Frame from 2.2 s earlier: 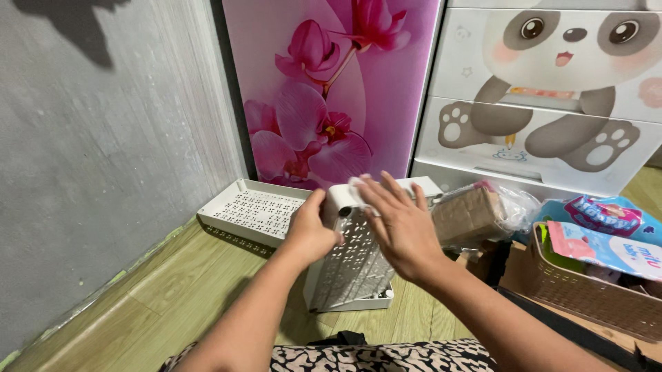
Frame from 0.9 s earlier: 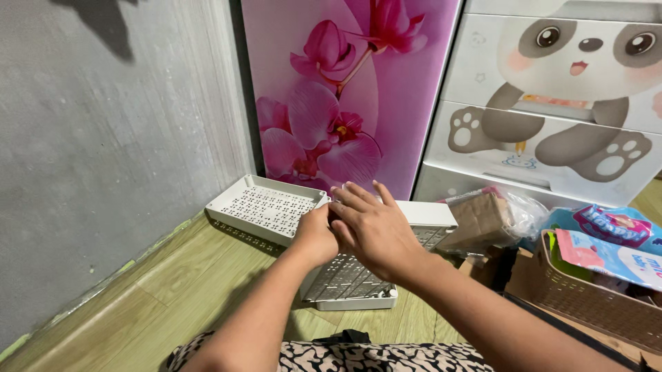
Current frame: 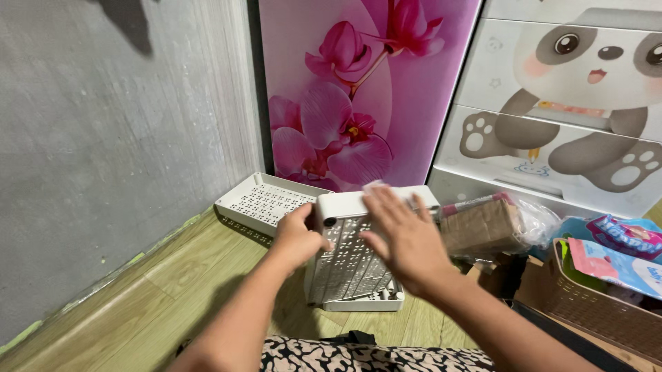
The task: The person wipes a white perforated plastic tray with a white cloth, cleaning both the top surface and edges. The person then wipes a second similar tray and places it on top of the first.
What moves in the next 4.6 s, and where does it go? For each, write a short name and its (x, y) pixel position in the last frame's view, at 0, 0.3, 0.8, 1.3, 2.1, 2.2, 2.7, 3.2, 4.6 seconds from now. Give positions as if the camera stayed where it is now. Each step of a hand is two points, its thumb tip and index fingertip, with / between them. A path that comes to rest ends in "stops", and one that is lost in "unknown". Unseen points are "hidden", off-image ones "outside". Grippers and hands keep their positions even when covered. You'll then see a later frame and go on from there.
white perforated plastic tray: (360, 248) (357, 249) (351, 248) (342, 250) (329, 251) (328, 251) (314, 262) (297, 258) (309, 251)
small white cloth: (374, 188) (390, 184) (398, 180) (383, 183) (325, 198) (344, 186) (342, 191) (335, 247) (341, 220)
left hand: (330, 246)/(327, 216) (326, 248)/(322, 217) (312, 252)/(309, 216) (329, 227)/(319, 197) (321, 224)/(321, 192) (319, 228)/(318, 196) (328, 233)/(331, 193) (319, 233)/(317, 197) (330, 223)/(330, 191)
right hand: (358, 235)/(364, 192) (360, 220)/(381, 183) (386, 224)/(388, 180) (371, 234)/(369, 180) (328, 253)/(323, 203) (342, 237)/(334, 192) (334, 230)/(331, 198) (348, 242)/(348, 225) (349, 214)/(350, 195)

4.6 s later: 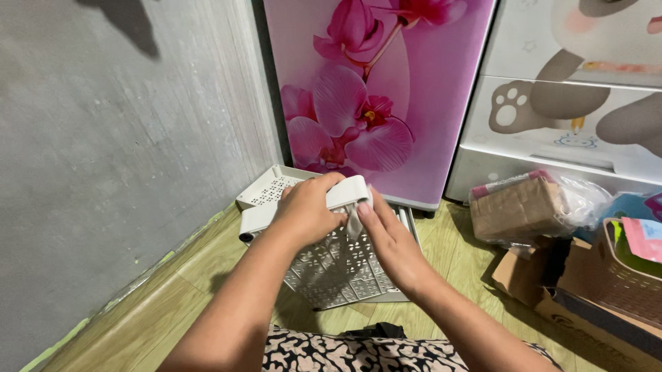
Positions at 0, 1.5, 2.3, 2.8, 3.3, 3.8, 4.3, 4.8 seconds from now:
white perforated plastic tray: (326, 250) (325, 231) (330, 229) (335, 239) (338, 243) (340, 238) (329, 241) (321, 236)
small white cloth: (358, 216) (375, 208) (374, 169) (369, 172) (358, 167) (398, 211) (366, 220) (360, 207)
left hand: (347, 220)/(345, 184) (348, 200)/(343, 166) (347, 199)/(342, 166) (356, 208)/(340, 146) (345, 206)/(343, 139) (358, 207)/(344, 133) (346, 209)/(352, 179) (332, 208)/(333, 173)
right hand: (365, 210)/(366, 187) (387, 205)/(371, 208) (385, 175)/(377, 161) (377, 193)/(367, 170) (366, 190)/(347, 172) (411, 210)/(404, 197) (374, 233)/(378, 187) (345, 225)/(358, 175)

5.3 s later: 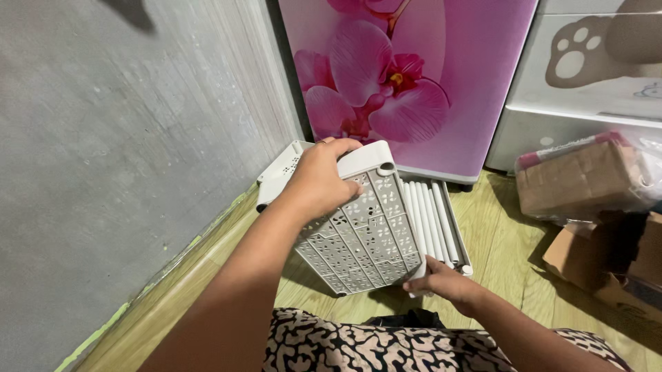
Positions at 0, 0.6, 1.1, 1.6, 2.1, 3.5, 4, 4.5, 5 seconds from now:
white perforated plastic tray: (350, 222) (339, 219) (345, 220) (350, 224) (346, 224) (335, 217) (329, 213) (332, 210) (343, 206)
small white cloth: (417, 276) (395, 233) (401, 178) (404, 184) (407, 203) (404, 232) (409, 260) (395, 223) (409, 245)
left hand: (358, 191)/(360, 153) (347, 186)/(344, 149) (359, 178)/(357, 143) (369, 180)/(366, 149) (366, 183)/(363, 145) (344, 183)/(341, 141) (332, 180)/(334, 145) (335, 174)/(337, 138) (358, 164)/(359, 135)
right hand: (404, 287)/(407, 267) (380, 239)/(392, 195) (402, 190)/(391, 157) (414, 180)/(411, 179) (416, 195)/(412, 198) (409, 226)/(407, 222) (411, 251)/(410, 251) (399, 218)/(397, 216) (413, 241)/(417, 236)

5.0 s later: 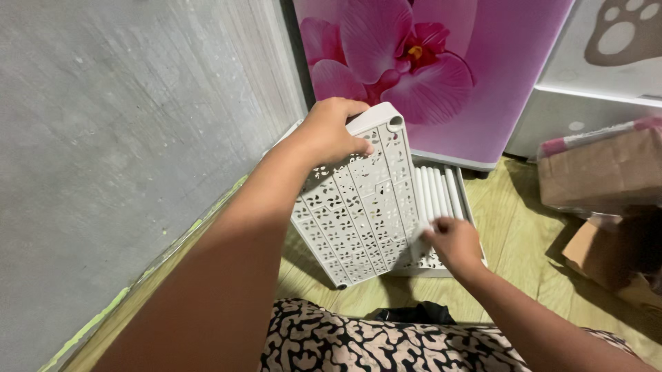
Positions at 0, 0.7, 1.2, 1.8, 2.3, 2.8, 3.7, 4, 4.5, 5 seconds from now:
white perforated plastic tray: (354, 198) (352, 219) (352, 220) (360, 221) (360, 219) (359, 218) (357, 227) (359, 222) (360, 226) (363, 230)
small white cloth: (421, 238) (396, 207) (385, 187) (392, 137) (402, 267) (392, 185) (357, 192) (378, 219) (368, 199) (362, 218)
left hand: (372, 152)/(374, 118) (372, 130)/(345, 140) (370, 132)/(346, 141) (384, 133)/(357, 140) (377, 133)/(357, 136) (375, 128)/(351, 133) (368, 130)/(342, 140) (370, 130)/(344, 140) (373, 132)/(347, 139) (381, 130)/(354, 138)
right hand: (426, 233)/(429, 228) (391, 206)/(392, 206) (382, 194)/(380, 182) (387, 168)/(382, 138) (405, 245)/(405, 258) (396, 200)/(399, 172) (365, 189)/(363, 181) (379, 213)/(376, 211) (373, 191)/(373, 190) (367, 203)/(366, 202)

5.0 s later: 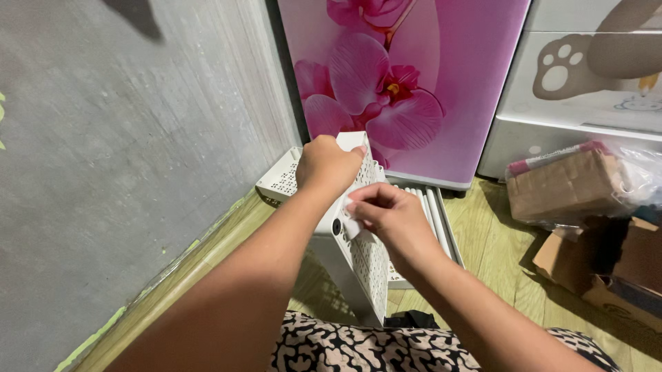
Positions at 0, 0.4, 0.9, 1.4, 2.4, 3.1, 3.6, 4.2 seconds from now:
white perforated plastic tray: (352, 234) (349, 229) (347, 229) (362, 206) (386, 174) (413, 170) (430, 199) (424, 239)
small white cloth: (351, 221) (354, 240) (351, 241) (372, 234) (514, 168) (564, 97) (556, 117) (492, 126)
left hand: (365, 149)/(343, 157) (355, 148)/(336, 157) (358, 157)/(334, 158) (333, 171)/(317, 153) (282, 159)/(275, 138) (283, 149)/(270, 110) (287, 170)/(276, 111) (311, 194)/(298, 108)
right hand: (355, 208)/(353, 207) (354, 233)/(354, 230) (353, 229)/(353, 227) (374, 227)/(373, 226) (509, 175)/(509, 166) (561, 111)/(556, 102) (576, 113)/(577, 93) (522, 115)/(515, 87)

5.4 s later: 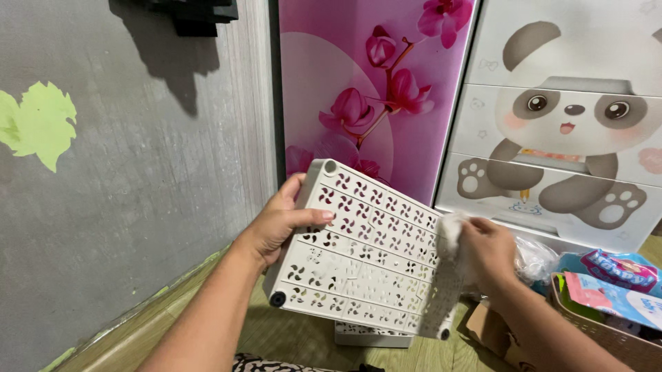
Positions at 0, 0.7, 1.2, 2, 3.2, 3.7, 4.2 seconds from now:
white perforated plastic tray: (367, 251) (366, 254) (352, 254) (338, 230) (352, 232) (367, 224) (359, 218)
small white cloth: (449, 235) (459, 225) (422, 212) (422, 178) (381, 162) (378, 163) (354, 177)
left hand: (331, 216)/(325, 182) (291, 231)/(286, 196) (344, 253)/(325, 223) (333, 234)/(321, 211) (365, 224)/(342, 188) (361, 220)/(350, 188) (351, 219)/(339, 194)
right hand: (466, 227)/(470, 223) (474, 220)/(486, 210) (441, 202)/(444, 198) (429, 226)/(402, 178) (391, 208)/(386, 159) (394, 227)/(376, 174) (353, 256)/(348, 190)

